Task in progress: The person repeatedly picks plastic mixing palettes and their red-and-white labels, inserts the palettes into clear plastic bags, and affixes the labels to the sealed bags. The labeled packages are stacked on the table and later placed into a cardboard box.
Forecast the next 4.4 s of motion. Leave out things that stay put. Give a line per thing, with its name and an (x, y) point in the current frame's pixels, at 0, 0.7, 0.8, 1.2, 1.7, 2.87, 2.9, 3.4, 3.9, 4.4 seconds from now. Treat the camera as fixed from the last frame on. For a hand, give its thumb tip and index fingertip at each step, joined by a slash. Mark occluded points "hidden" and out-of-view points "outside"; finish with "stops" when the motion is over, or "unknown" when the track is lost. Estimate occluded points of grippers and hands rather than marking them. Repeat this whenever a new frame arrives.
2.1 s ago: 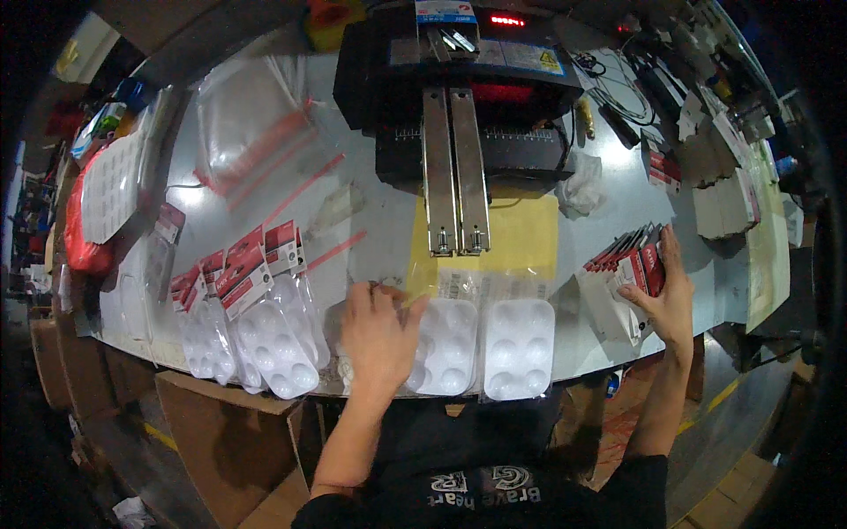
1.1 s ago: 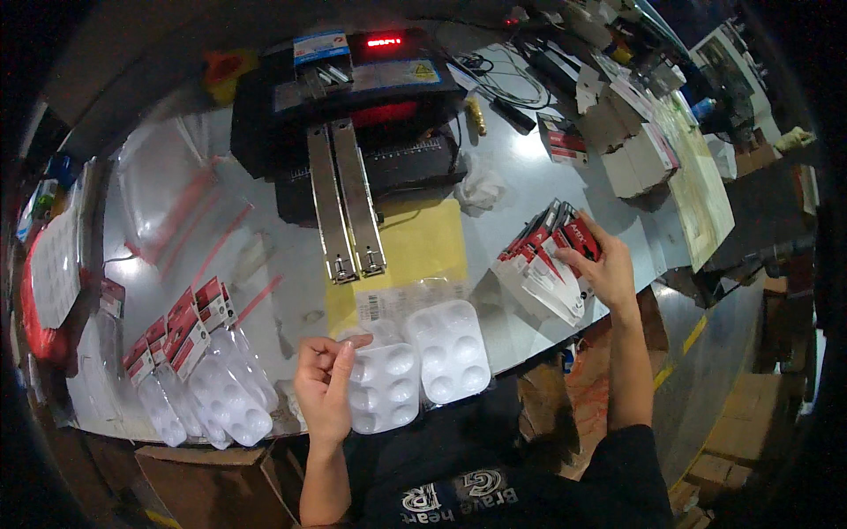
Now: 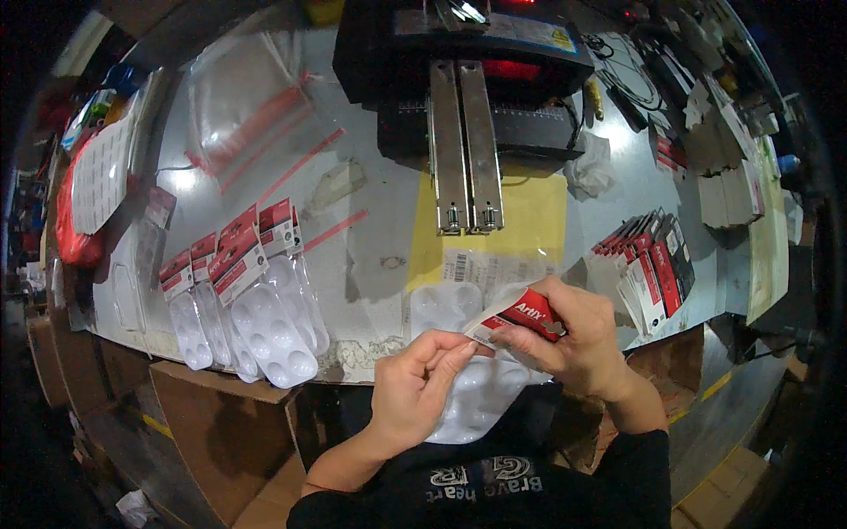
white palette in clear bag: (479, 397) (466, 392) (451, 383) (448, 377) (452, 312) (274, 336) stops
red-and-white Artix label: (519, 319) (488, 315) (462, 296) (451, 285) (435, 211) (240, 259) stops
white palette in clear bag: (443, 312) (443, 312) (443, 312) (443, 312) (443, 312) (443, 312) (443, 312) (448, 365) (504, 384) (479, 390)
red-and-white Artix label: hidden hidden hidden hidden hidden hidden hidden (682, 266) (594, 345) (519, 333)
left hand: (468, 350)/(470, 344) (439, 337)/(441, 336) (416, 322)/(424, 323) (403, 299)/(412, 314) (400, 242)/(410, 258) (412, 282)/(395, 277) (414, 283)/(398, 278) (398, 310)/(408, 300) (484, 346)/(492, 332) (472, 347)/(477, 342)
right hand: (499, 337)/(526, 304) (515, 305)/(527, 294) (521, 313)/(518, 310) (505, 313)/(505, 323) (504, 242)/(500, 252) (615, 163)/(623, 145) (626, 166)/(631, 149) (634, 288)/(683, 236) (556, 370)/(587, 282) (512, 321)/(520, 296)

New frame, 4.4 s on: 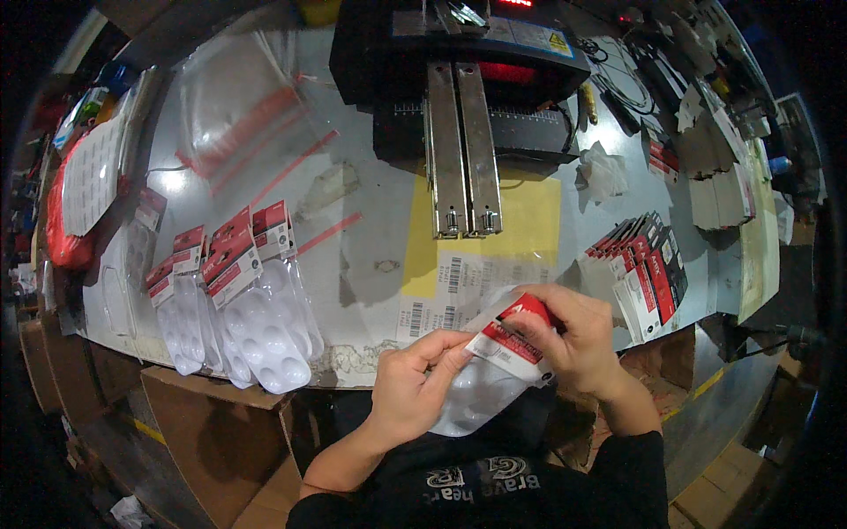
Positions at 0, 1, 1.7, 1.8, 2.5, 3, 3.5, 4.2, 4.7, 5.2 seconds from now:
white palette in clear bag: (479, 393) (446, 376) (445, 315) (444, 314) (194, 328) stops
red-and-white Artix label: (516, 336) (454, 297) (431, 219) (430, 215) (179, 258) stops
white palette in clear bag: (534, 338) (534, 338) (534, 338) (534, 338) (534, 338) (480, 366) (485, 385) (492, 385) (450, 376) (449, 313)
red-and-white Artix label: hidden hidden hidden hidden (662, 276) (676, 275) (524, 319) (506, 324) (453, 296) (433, 217)
left hand: (469, 350)/(474, 345) (407, 320)/(415, 314) (394, 248)/(401, 260) (394, 256)/(400, 265) (485, 293)/(472, 292) (455, 318)/(469, 309) (468, 350)/(467, 342) (457, 345)/(459, 340) (399, 318)/(411, 326) (393, 251)/(398, 266)
right hand: (510, 324)/(518, 299) (522, 315)/(515, 313) (497, 241)/(493, 252) (501, 244)/(494, 249) (642, 285)/(671, 249) (648, 284)/(674, 244) (499, 346)/(517, 308) (510, 324)/(524, 304) (507, 328)/(501, 338) (496, 248)/(490, 259)

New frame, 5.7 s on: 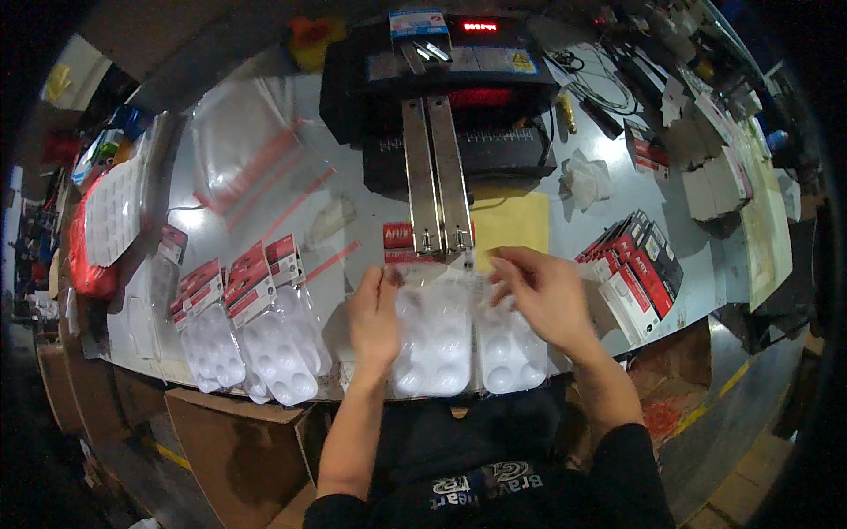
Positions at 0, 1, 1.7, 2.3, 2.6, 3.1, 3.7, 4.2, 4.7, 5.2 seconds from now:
white palette in clear bag: (431, 337) (231, 326) stops
red-and-white Artix label: (426, 245) (208, 273) stops
white palette in clear bag: (512, 346) (473, 389) (461, 384) (442, 334) (441, 324) (331, 355) (378, 390) (407, 375) (411, 366) (422, 386)
red-and-white Artix label: hidden (503, 320) (477, 320) (430, 251) (429, 237) (317, 269) (390, 306) (415, 297) (413, 291) (433, 305)
left hand: (373, 283)/(378, 295) (458, 354)/(460, 352) (427, 342)/(431, 339) (394, 283)/(401, 295) (394, 273)/(397, 287) (273, 302)/(283, 306) (342, 323)/(350, 334) (378, 317)/(380, 321) (376, 313)/(381, 320) (390, 330)/(399, 335)
right hand: (512, 270)/(515, 259) (484, 342)/(503, 310) (498, 308)/(507, 293) (486, 275)/(484, 290) (489, 261)/(483, 266) (632, 286)/(663, 237) (629, 285)/(661, 238) (625, 282)/(662, 237) (627, 282)/(663, 238) (608, 307)/(652, 250)

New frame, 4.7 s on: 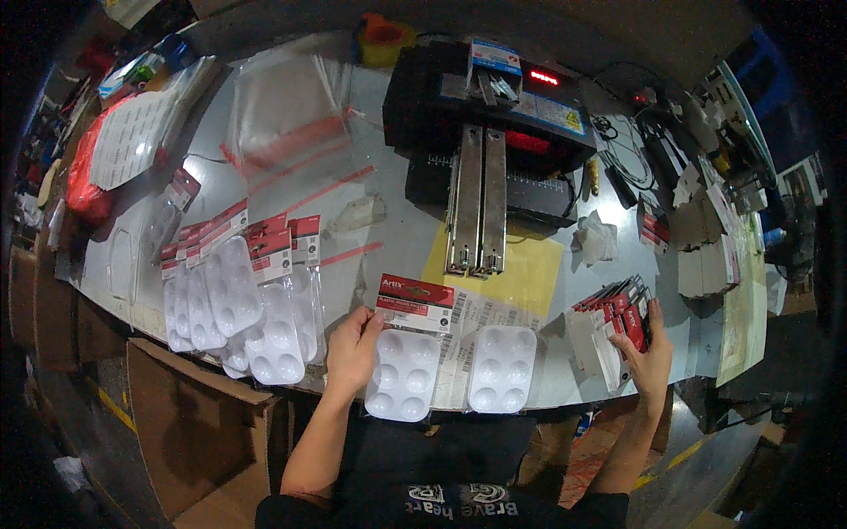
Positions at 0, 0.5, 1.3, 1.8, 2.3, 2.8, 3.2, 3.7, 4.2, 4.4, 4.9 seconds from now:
white palette in clear bag: (402, 374) (417, 394) (228, 291) stops
red-and-white Artix label: (414, 303) (436, 320) (218, 230) stops
white palette in clear bag: (502, 369) (502, 369) (496, 396) (469, 464) (454, 467) (439, 470) (439, 475) (444, 471) (454, 483) (455, 469) (483, 474)
red-and-white Artix label: hidden (637, 336) (476, 391) (448, 442) (462, 370) (464, 402) (453, 412) (450, 435) (461, 412) (471, 410) (525, 405)
left hand: (378, 315)/(378, 324) (394, 334)/(399, 341) (468, 431)/(462, 411) (464, 477)/(445, 466) (472, 428)/(466, 371) (457, 435)/(451, 394) (451, 447)/(453, 430) (456, 465)/(455, 439) (465, 447)/(471, 426) (475, 440)/(475, 421) (518, 439)/(525, 429)
right hand: (613, 337)/(652, 304) (597, 353)/(645, 310) (475, 437)/(473, 403) (482, 442)/(468, 437) (436, 432)/(447, 402) (504, 433)/(493, 433) (501, 437)/(515, 432) (490, 457)/(493, 441) (497, 442)/(511, 437) (503, 431)/(513, 429) (546, 438)/(556, 438)

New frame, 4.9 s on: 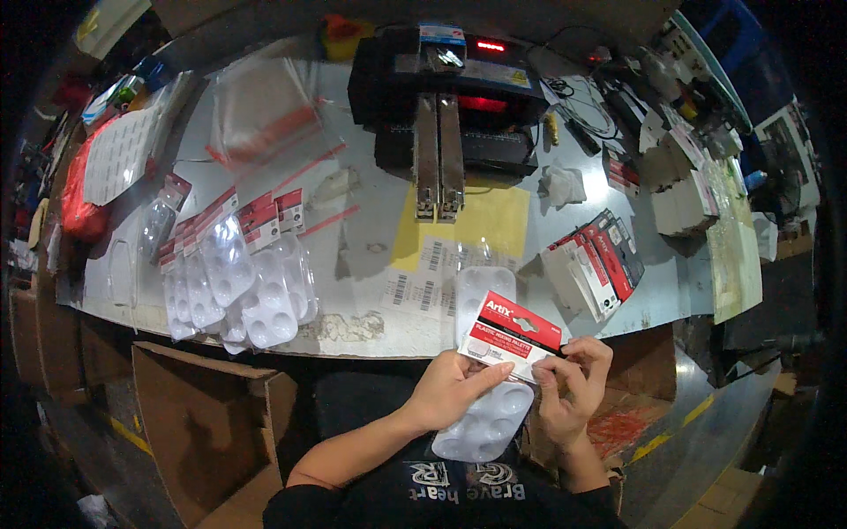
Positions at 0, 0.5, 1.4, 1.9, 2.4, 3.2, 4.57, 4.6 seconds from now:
white palette in clear bag: (483, 421) (488, 422) (467, 399) (450, 420) (447, 411) (424, 354) (424, 289) (425, 289)
red-and-white Artix label: (511, 339) (530, 340) (496, 321) (490, 352) (477, 348) (426, 280) (423, 210) (423, 209)
left hand: (509, 372)/(516, 365) (516, 366)/(530, 358) (487, 348)/(487, 337) (454, 380)/(463, 376) (440, 365)/(447, 363) (382, 293)/(396, 306) (388, 229)/(394, 249) (387, 228)/(394, 249)
right hand: (539, 371)/(547, 369) (548, 385)/(551, 378) (645, 390)/(656, 370) (481, 363)/(488, 340) (472, 360)/(486, 336) (473, 306)/(470, 312) (472, 235)/(466, 243) (472, 235)/(465, 242)

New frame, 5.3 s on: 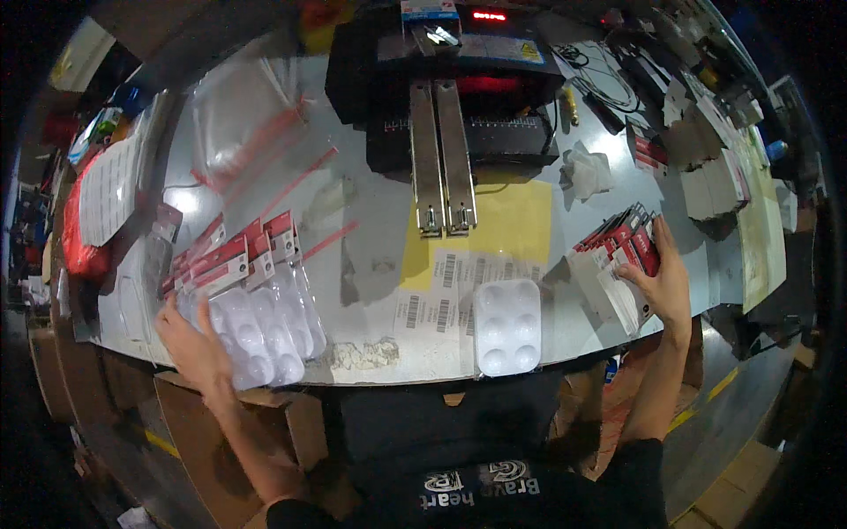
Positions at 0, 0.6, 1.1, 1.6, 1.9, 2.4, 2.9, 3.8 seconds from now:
white palette in clear bag: (508, 327) (508, 327) (464, 370) (454, 366) (441, 363) (441, 357) (437, 331) (445, 358)
red-and-white Artix label: hidden (659, 239) (498, 301) (474, 316) (460, 298) (443, 289) (434, 262) (440, 275)
left hand: (201, 300)/(186, 292) (488, 282)/(468, 279) (456, 336)/(459, 328) (445, 335)/(445, 328) (412, 319)/(419, 313) (398, 309)/(409, 310) (390, 272)/(404, 284) (394, 290)/(410, 306)
right hand: (621, 269)/(658, 222) (640, 248)/(655, 226) (477, 324)/(485, 287) (452, 324)/(501, 303) (489, 292)/(497, 295) (497, 311)/(490, 315) (485, 276)/(482, 285) (494, 294)/(491, 296)

